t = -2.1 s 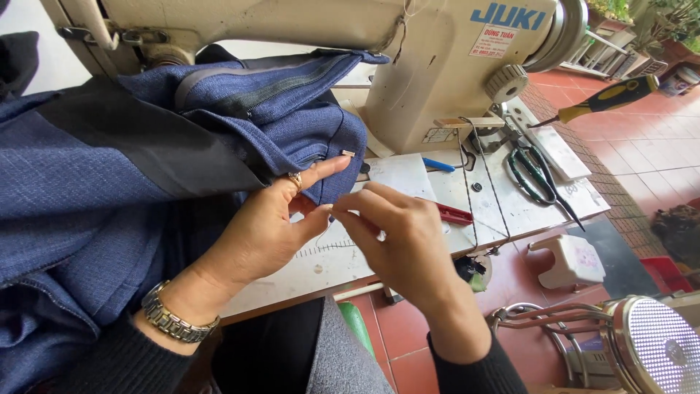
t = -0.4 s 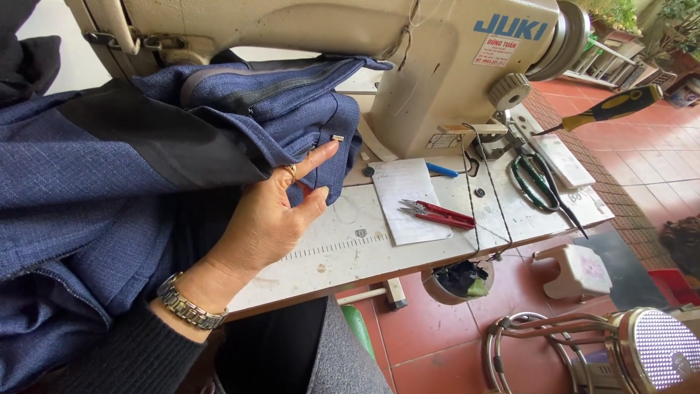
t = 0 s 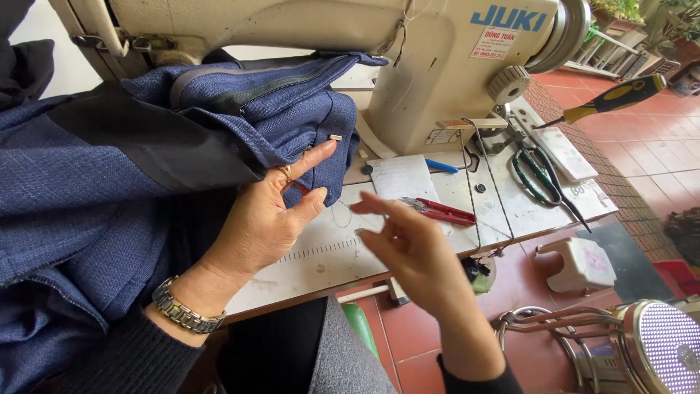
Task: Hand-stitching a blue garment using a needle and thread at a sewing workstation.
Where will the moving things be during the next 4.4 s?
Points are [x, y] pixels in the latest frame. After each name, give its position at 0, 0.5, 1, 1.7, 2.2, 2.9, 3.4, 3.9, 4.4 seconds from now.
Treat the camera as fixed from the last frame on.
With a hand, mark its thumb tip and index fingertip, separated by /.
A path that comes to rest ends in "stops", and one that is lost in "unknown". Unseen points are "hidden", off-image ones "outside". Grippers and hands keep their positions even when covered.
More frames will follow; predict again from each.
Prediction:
sewing needle with thread: hidden [393, 231] [497, 249] [408, 221] [359, 210] [344, 183] [342, 189] [353, 188] [341, 194]
left hand: [323, 190]/[336, 146] [322, 188]/[335, 145] [325, 189]/[337, 144] [325, 188]/[339, 147] [323, 186]/[339, 145] [334, 181]/[334, 190] [335, 185]/[332, 195] [321, 183]/[341, 180] [324, 187]/[343, 175]
right hand: [366, 233]/[360, 198] [397, 236]/[421, 253] [501, 277]/[491, 237] [423, 245]/[412, 208] [378, 213]/[370, 217] [359, 185]/[350, 185] [347, 193]/[348, 195] [362, 200]/[359, 202] [354, 205]/[343, 201]

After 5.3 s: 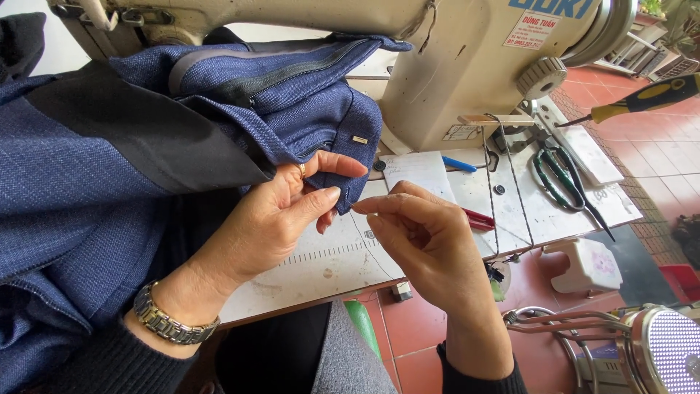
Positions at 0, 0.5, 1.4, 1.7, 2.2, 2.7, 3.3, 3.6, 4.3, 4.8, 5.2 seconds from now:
left hand: [338, 192]/[361, 178] [336, 195]/[362, 177] [334, 195]/[362, 186] [334, 196]/[355, 202] [334, 196]/[361, 187] [333, 195]/[347, 209] [332, 196]/[345, 210] [335, 193]/[361, 185] [332, 197]/[362, 188] [335, 198]/[364, 187] [335, 198]/[365, 183]

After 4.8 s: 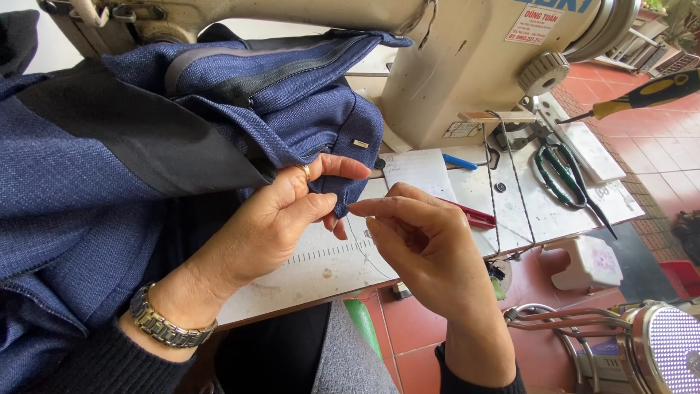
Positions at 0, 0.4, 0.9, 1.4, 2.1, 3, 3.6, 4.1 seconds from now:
right hand: [372, 222]/[349, 214] [373, 220]/[350, 215] [372, 219]/[350, 214] [373, 219]/[354, 216] [368, 217]/[359, 220] stops

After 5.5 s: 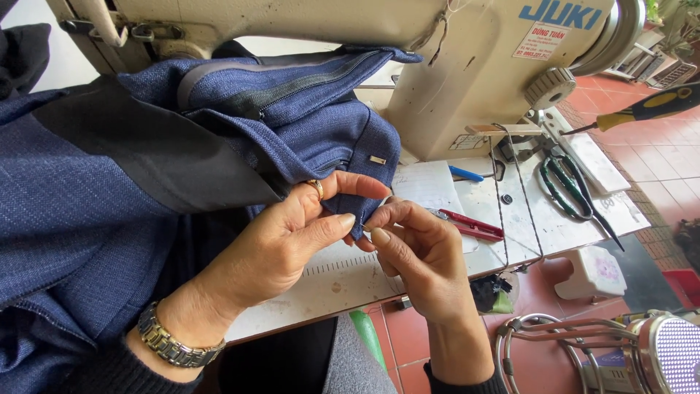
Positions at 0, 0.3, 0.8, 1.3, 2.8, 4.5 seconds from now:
blue garment with black lining: [182, 163] [180, 162] [180, 163] [175, 163] [176, 161] [163, 155]
sewing needle with thread: [365, 230] [364, 229] [365, 228] [367, 223] [345, 223] hidden
left hand: [353, 220]/[386, 195] [353, 219]/[385, 196] [354, 220]/[387, 194] [355, 213]/[380, 199] [356, 224]/[378, 166] [343, 200]/[364, 144]
right hand: [375, 230]/[374, 229] [377, 231]/[374, 229] [375, 230]/[373, 228] [372, 225]/[383, 229] [354, 219]/[344, 184] outside

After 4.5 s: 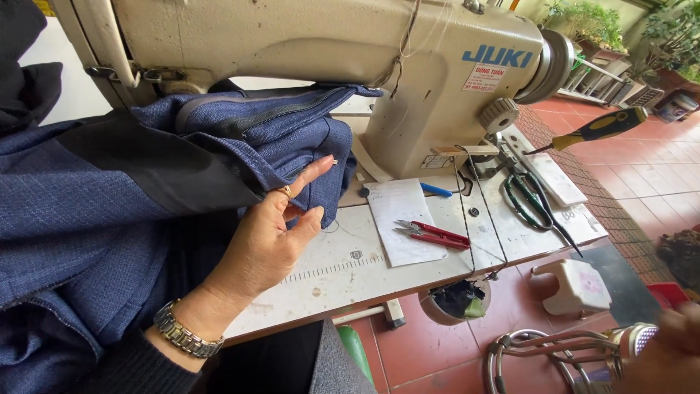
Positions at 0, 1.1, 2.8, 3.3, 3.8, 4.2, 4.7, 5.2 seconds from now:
blue garment with black lining: [164, 173] [165, 175] [165, 172] [165, 176] [172, 172] [179, 175] stops
sewing needle with thread: hidden [354, 210] hidden hidden [346, 230] [342, 217] stops
left hand: [317, 210]/[334, 163] [319, 211]/[336, 165] [319, 204]/[334, 164] [322, 208]/[337, 171] [324, 210]/[343, 174] [324, 211]/[341, 180] [323, 210]/[341, 181] [322, 211]/[342, 193]
right hand: [660, 302]/[660, 314] [370, 216]/[367, 227] [614, 311]/[633, 262] [556, 362]/[554, 350] [355, 232]/[353, 229] [353, 230]/[344, 224] [353, 231]/[338, 224] [360, 228]/[345, 221]

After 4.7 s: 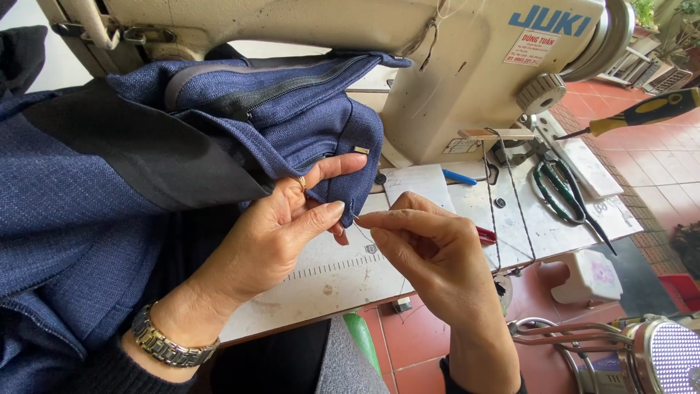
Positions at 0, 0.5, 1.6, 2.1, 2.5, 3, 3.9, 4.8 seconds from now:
left hand: [340, 205]/[360, 171] [338, 205]/[361, 184] [335, 209]/[361, 185] [335, 210]/[364, 174] [335, 209]/[364, 169] [338, 209]/[364, 170] [343, 216]/[367, 175] [342, 220]/[373, 183]

